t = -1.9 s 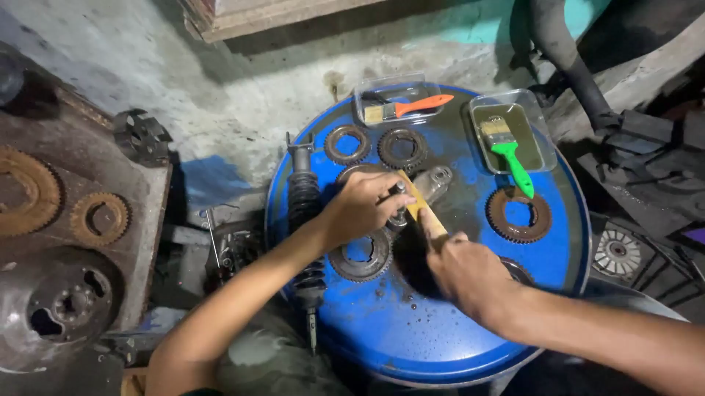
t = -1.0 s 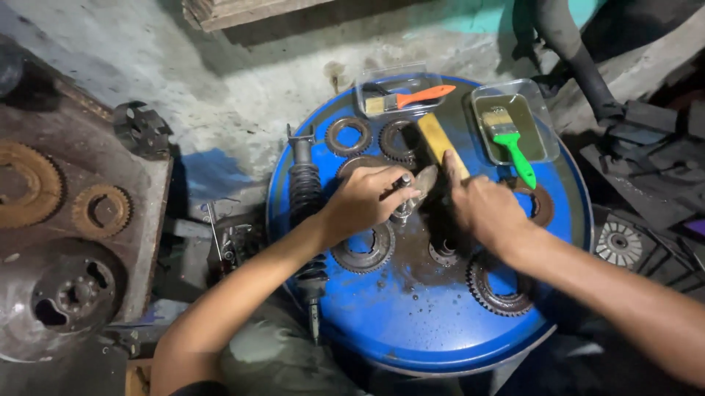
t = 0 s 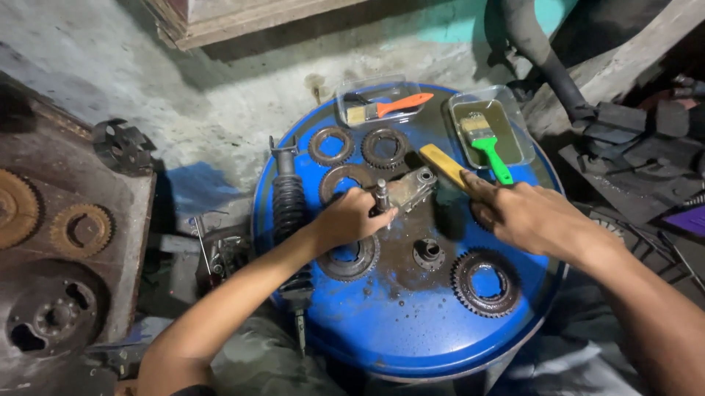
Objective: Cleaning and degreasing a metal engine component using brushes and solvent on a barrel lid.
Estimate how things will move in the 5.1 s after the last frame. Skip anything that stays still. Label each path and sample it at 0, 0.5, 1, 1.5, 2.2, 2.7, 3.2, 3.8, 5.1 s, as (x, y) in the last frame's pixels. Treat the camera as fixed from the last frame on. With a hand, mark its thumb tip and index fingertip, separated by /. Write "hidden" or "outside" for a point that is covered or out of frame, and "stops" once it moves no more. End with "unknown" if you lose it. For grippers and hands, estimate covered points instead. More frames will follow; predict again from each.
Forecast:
wooden-handled wire brush: (451, 169) (443, 158) (421, 164) (413, 194) (419, 193) (421, 193) (428, 200) (424, 192) (411, 222)
forked metal engine component with shaft: (401, 195) (397, 205) (386, 203) (387, 202) (397, 199) (410, 190) (413, 184) (419, 178) (426, 210)
left hand: (394, 215)/(372, 220) (390, 194)/(395, 173) (382, 191)/(362, 209) (391, 202)/(394, 190) (406, 205)/(378, 220) (425, 177)/(397, 208) (418, 173)/(405, 202) (417, 186)/(407, 189) (394, 161)/(392, 199)
right hand: (482, 211)/(466, 170) (470, 204)/(458, 159) (456, 218)/(441, 169) (431, 258)/(425, 200) (451, 253)/(428, 198) (451, 256)/(445, 236) (461, 255)/(462, 254) (442, 246)/(449, 242) (404, 262)/(401, 226)

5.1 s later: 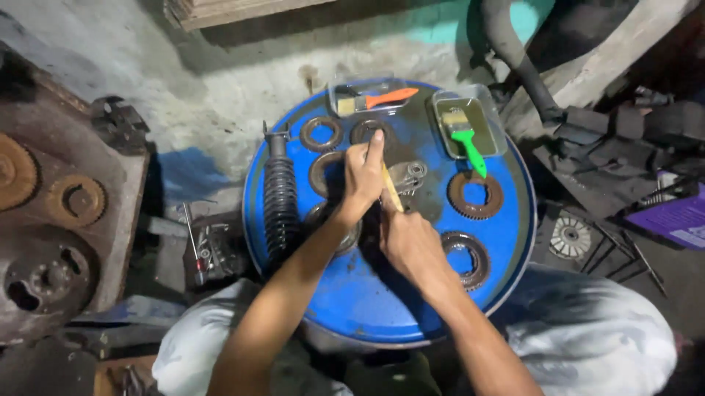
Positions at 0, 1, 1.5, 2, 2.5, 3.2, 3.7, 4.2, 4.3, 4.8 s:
wooden-handled wire brush: (391, 189) (383, 174) (379, 161) (379, 169) (387, 169) (415, 139) (385, 153) (400, 161) (408, 157) (418, 146)
forked metal engine component with shaft: (404, 179) (396, 160) (398, 163) (400, 172) (413, 180) (401, 173) (406, 157) (412, 154) (398, 164) (394, 167)
left hand: (377, 135)/(374, 170) (361, 131)/(367, 158) (364, 122)/(366, 149) (358, 131)/(368, 161) (381, 152)/(383, 182) (366, 140)/(389, 169) (381, 145)/(386, 178) (365, 150)/(379, 178) (368, 153)/(380, 182) (379, 150)/(391, 183)
right hand: (384, 224)/(382, 194) (381, 214)/(380, 188) (371, 199)/(377, 186) (379, 214)/(378, 182) (383, 216)/(394, 219) (424, 197)/(421, 161) (387, 202)/(385, 184) (412, 215)/(408, 181) (409, 204)/(408, 193) (420, 194)/(420, 161)

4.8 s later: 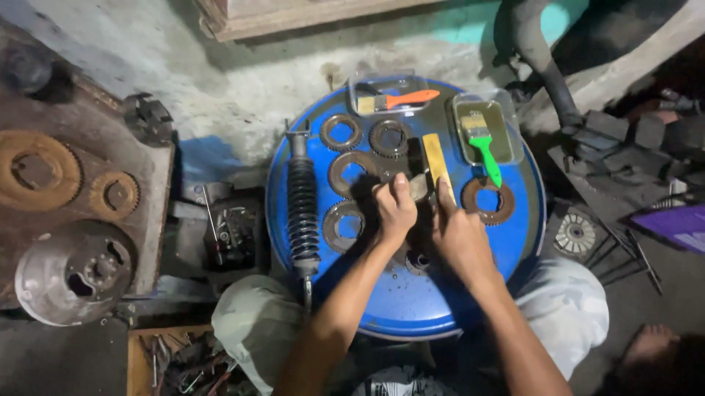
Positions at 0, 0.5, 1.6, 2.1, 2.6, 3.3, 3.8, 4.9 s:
wooden-handled wire brush: (437, 168) (420, 188) (415, 181) (436, 190) (440, 176) (423, 149) (428, 207) (414, 189)
forked metal engine component with shaft: (414, 187) (429, 182) (428, 182) (412, 187) (414, 186) (408, 178) (400, 187) (390, 187)
left hand: (402, 173)/(410, 200) (394, 173)/(405, 199) (396, 174)/(406, 198) (394, 173)/(407, 197) (393, 172)/(403, 194) (391, 157)/(397, 192) (376, 143)/(386, 174) (341, 166)/(353, 189)
right hand: (437, 213)/(438, 181) (419, 235)/(421, 202) (423, 229)/(421, 196) (437, 240)/(437, 206) (438, 227)/(440, 195) (424, 191)/(424, 164) (435, 258)/(433, 226) (408, 224)/(414, 192)

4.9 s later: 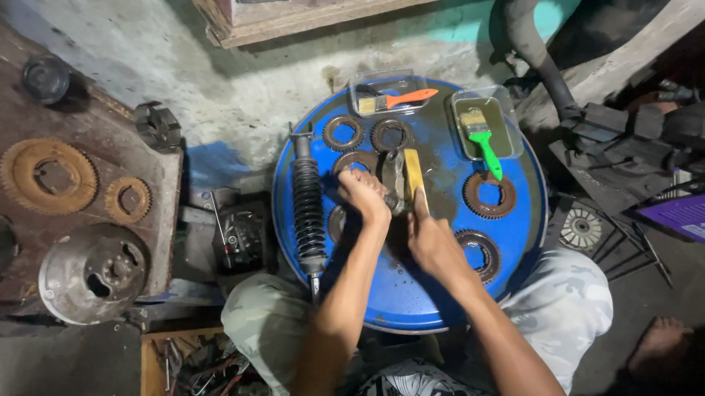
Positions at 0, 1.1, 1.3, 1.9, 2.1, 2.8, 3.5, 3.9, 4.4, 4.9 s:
wooden-handled wire brush: (415, 183) (418, 166) (425, 198) (419, 170) (416, 193) (408, 214) (437, 155) (472, 189) (477, 199) (467, 210)
forked metal engine component with shaft: (393, 183) (395, 177) (400, 182) (396, 174) (393, 181) (389, 185) (402, 181) (407, 185) (423, 206) (418, 202)
left hand: (345, 164)/(357, 185) (359, 165)/(370, 190) (358, 164)/(372, 190) (365, 166)/(376, 188) (352, 166)/(366, 192) (337, 174)/(353, 194) (352, 176)/(364, 196) (378, 179)/(380, 201) (442, 243)/(426, 261) (411, 224)/(403, 222)
right hand: (410, 216)/(416, 186) (412, 193)/(418, 174) (418, 233)/(423, 211) (410, 205)/(419, 186) (404, 230)/(413, 209) (394, 222)/(407, 199) (422, 195)/(435, 165) (463, 221)/(471, 197) (477, 234)/(481, 208) (468, 250)/(471, 214)

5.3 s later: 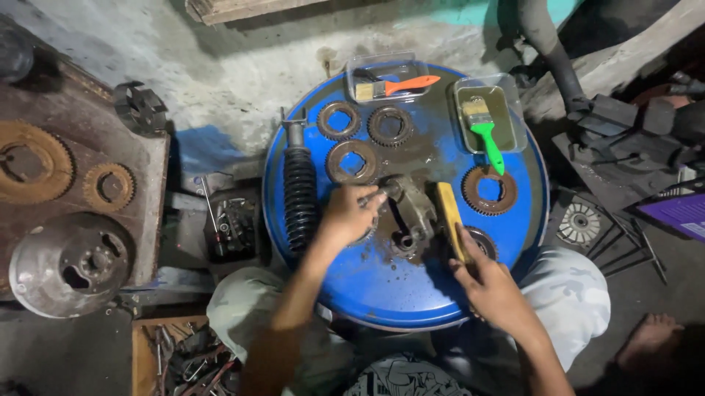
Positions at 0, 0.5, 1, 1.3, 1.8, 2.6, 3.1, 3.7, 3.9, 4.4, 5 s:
wooden-handled wire brush: (451, 219) (423, 219) (403, 202) (399, 193) (402, 214) (416, 220) (421, 210) (414, 198) (422, 202) (401, 180) (422, 192)
left hand: (385, 197)/(376, 188) (387, 195)/(376, 155) (389, 203)/(373, 195) (377, 199)/(375, 205) (366, 202)/(367, 206) (384, 203)/(366, 204) (385, 200)/(365, 204) (385, 200)/(367, 203) (385, 200)/(365, 201) (384, 202)/(367, 197) (382, 205)/(364, 201)
right hand: (457, 268)/(459, 222) (439, 277)/(440, 226) (408, 256)/(406, 217) (401, 240)/(405, 200) (408, 270)/(411, 230) (422, 273)/(421, 236) (435, 260)/(433, 217) (427, 250)/(425, 208) (437, 252)/(435, 212) (404, 220)/(399, 190) (479, 163)/(502, 161)

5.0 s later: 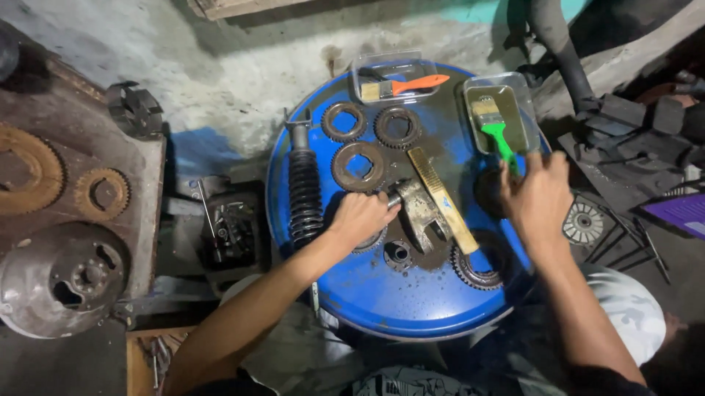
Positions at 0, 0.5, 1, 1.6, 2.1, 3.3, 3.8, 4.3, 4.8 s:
green-handled paintbrush: (495, 132) (512, 127) (529, 129) (436, 231) (454, 229) (424, 221) (450, 269) (454, 228) (505, 138)
right hand: (503, 166)/(526, 164) (542, 139)/(547, 137) (597, 122)/(583, 126) (442, 246)/(443, 248) (480, 249)/(477, 258) (436, 244)/(440, 243) (475, 294)/(474, 310) (477, 243)/(474, 254) (533, 153)/(533, 151)

